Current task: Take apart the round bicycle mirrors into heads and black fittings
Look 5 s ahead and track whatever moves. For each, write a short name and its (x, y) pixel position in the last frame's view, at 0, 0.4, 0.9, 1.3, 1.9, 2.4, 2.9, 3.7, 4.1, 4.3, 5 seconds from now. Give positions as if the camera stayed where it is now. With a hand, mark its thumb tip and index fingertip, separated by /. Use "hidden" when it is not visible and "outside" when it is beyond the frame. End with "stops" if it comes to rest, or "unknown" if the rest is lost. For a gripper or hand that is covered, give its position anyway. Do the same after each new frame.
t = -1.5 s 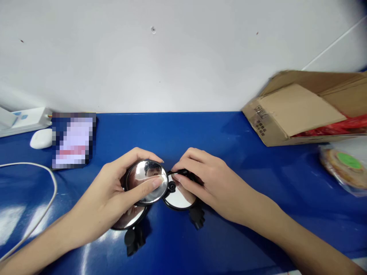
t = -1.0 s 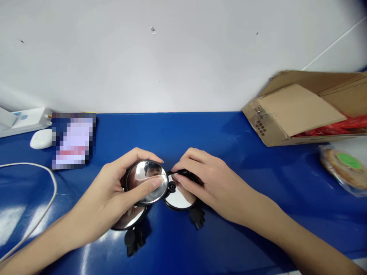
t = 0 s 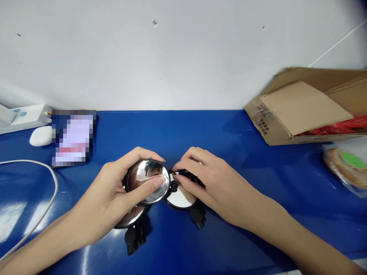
round black-rimmed mirror head: (148, 182) (150, 183) (151, 184) (152, 185) (152, 188) (153, 191) (154, 197) (154, 204) (152, 203) (148, 193) (147, 181)
left hand: (164, 185)/(159, 167) (169, 183)/(163, 170) (171, 183)/(165, 172) (171, 185)/(165, 174) (169, 190)/(167, 176) (171, 193)/(169, 177) (171, 192)/(170, 183) (169, 191)/(170, 186) (168, 185)/(170, 183) (167, 182)/(163, 177) (163, 172)/(152, 167)
right hand: (180, 173)/(176, 183) (181, 173)/(177, 184) (181, 174)/(177, 184) (180, 173)/(176, 182) (180, 174)/(175, 183) (180, 174)/(175, 180) (179, 175)/(174, 182) (177, 178)/(175, 185) (179, 174)/(177, 185) (180, 177)/(177, 189) (176, 172)/(171, 167)

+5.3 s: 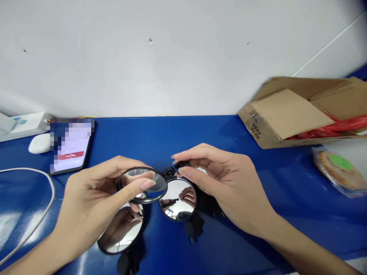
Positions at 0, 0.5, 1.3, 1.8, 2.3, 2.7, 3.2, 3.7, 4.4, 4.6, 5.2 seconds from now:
round black-rimmed mirror head: (143, 186) (143, 189) (143, 191) (145, 194) (144, 191) (154, 168) (162, 155) (162, 163) (171, 179) (179, 195) (174, 195)
black plastic mirror fitting: (183, 165) (180, 175) (176, 180) (177, 185) (177, 188) (189, 171) (193, 161) (190, 168) (196, 185) (205, 201) (188, 228)
round black-rimmed mirror head: (120, 228) (120, 228) (120, 228) (120, 228) (120, 228) (120, 228) (124, 224) (137, 205) stops
black plastic mirror fitting: (124, 264) (124, 264) (124, 264) (124, 264) (124, 264) (124, 264) (125, 257) (125, 252) (137, 242) stops
left hand: (157, 178)/(151, 173) (160, 182)/(151, 180) (153, 182)/(150, 184) (160, 180)/(152, 185) (159, 176)/(153, 181) (160, 194)/(154, 167) (147, 226)/(137, 185) (151, 203)/(139, 193) (145, 186)/(143, 179) (145, 186)/(143, 187) (143, 184)/(142, 190)
right hand: (176, 168)/(172, 162) (174, 179)/(169, 172) (169, 187)/(166, 176) (166, 193)/(161, 182) (166, 195)/(161, 186) (179, 173)/(176, 168) (182, 160)/(180, 159) (178, 169)/(184, 169) (181, 174)/(194, 193) (188, 185)/(204, 207) (175, 208)/(188, 218)

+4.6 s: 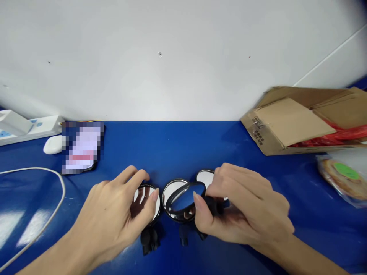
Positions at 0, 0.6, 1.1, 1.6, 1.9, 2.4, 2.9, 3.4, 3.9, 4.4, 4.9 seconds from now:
round black-rimmed mirror head: (185, 197) (179, 197) (175, 196) (174, 196) stops
black plastic mirror fitting: (210, 204) (193, 231) (184, 228) (188, 227) stops
black plastic mirror fitting: (146, 241) (145, 241) (145, 241) (145, 245) (144, 247) stops
left hand: (152, 187)/(148, 189) (150, 186)/(148, 192) (154, 188)/(151, 191) (161, 196)/(159, 192) (161, 198)/(156, 199) (161, 201)/(153, 208) (160, 200)/(152, 208) (160, 199)/(153, 207) (162, 200)/(154, 206) stops
right hand: (194, 188)/(210, 209) (180, 210)/(193, 220) (172, 230)/(186, 218) (179, 225)/(189, 220) (179, 215)/(192, 217) (178, 202)/(195, 214) (179, 196)/(193, 213) (176, 195)/(189, 208) (176, 191)/(189, 204) (176, 191)/(188, 201) (175, 191)/(187, 201)

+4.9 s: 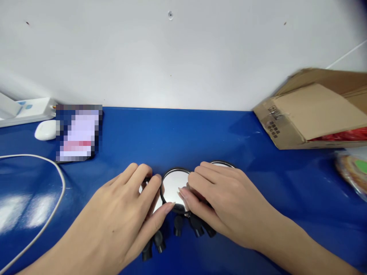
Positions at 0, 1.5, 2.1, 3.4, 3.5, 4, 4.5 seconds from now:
round black-rimmed mirror head: (178, 189) (180, 189) (178, 189) (184, 189) (184, 189) (182, 184) (178, 174)
black plastic mirror fitting: (196, 225) (197, 224) (194, 223) (194, 219) (193, 218) (185, 211) (181, 201)
round black-rimmed mirror head: (147, 202) (147, 202) (145, 202) (144, 201) (143, 202) (138, 192) (131, 193)
black plastic mirror fitting: (147, 251) (142, 259) (141, 249) (143, 233) (142, 233) (140, 220) (139, 220)
round black-rimmed mirror head: hidden hidden (151, 209) (151, 204) (150, 204) (143, 192) (138, 191)
black plastic mirror fitting: hidden hidden (161, 241) (173, 217) (173, 216) hidden hidden
round mirror with black fitting: hidden hidden hidden hidden hidden (182, 188) (178, 179)
left hand: (168, 199)/(160, 201) (166, 205)/(161, 200) (158, 193)/(157, 200) (156, 219)/(172, 184) (154, 218)/(171, 186) (150, 201)/(164, 182) (150, 196)/(164, 176)
right hand: (183, 186)/(195, 197) (184, 182)/(198, 199) (183, 185)/(196, 196) (168, 246)/(172, 185) (171, 246)/(173, 184) (171, 232)/(173, 184) (180, 213)/(176, 176)

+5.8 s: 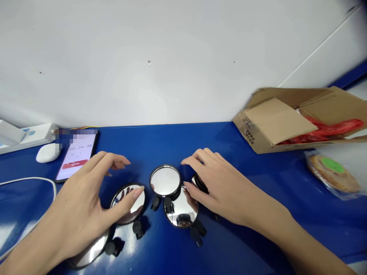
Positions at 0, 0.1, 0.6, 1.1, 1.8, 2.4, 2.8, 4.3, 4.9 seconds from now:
round black-rimmed mirror head: (89, 244) (89, 244) (108, 229) (126, 214) (133, 214) (131, 206) (93, 162) (149, 143) (149, 142)
black plastic mirror fitting: (113, 248) (113, 248) (137, 224) (159, 201) (162, 202) (165, 203) (224, 133) (185, 156) (182, 162)
left hand: (139, 186)/(130, 169) (130, 195)/(119, 179) unknown
right hand: (189, 179)/(188, 177) (190, 175)/(187, 175) (192, 167)/(185, 166) (165, 233)/(151, 202) (176, 208)/(159, 204) (175, 198)/(165, 194) (213, 135)/(207, 137) (188, 156)/(182, 155) (188, 159)/(181, 162)

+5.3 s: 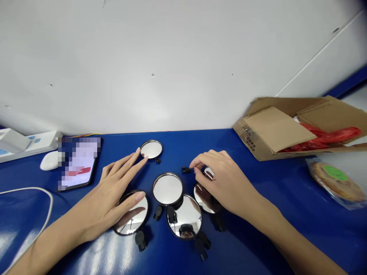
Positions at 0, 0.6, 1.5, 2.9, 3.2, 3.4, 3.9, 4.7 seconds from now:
black plastic mirror fitting: (186, 170) (176, 162) stops
round black-rimmed mirror head: (130, 213) (130, 213) (135, 212) (134, 239) (121, 224) (105, 201) (122, 198) (128, 199)
black plastic mirror fitting: (140, 241) (140, 241) (148, 239) (158, 271) (179, 256) (216, 167) (194, 164) (182, 166)
left hand: (139, 190)/(147, 160) (137, 188)/(150, 168) (131, 231)/(148, 201) (144, 248)/(163, 240) (134, 219)/(144, 212) (125, 191)/(127, 180) (135, 197)/(143, 174) (137, 196)/(147, 177)
right hand: (199, 166)/(193, 172) (193, 168)/(184, 171) (191, 169)/(181, 173) outside/(163, 259) outside/(180, 252) (208, 162)/(203, 178) (193, 166)/(189, 161) (189, 167)/(181, 159)

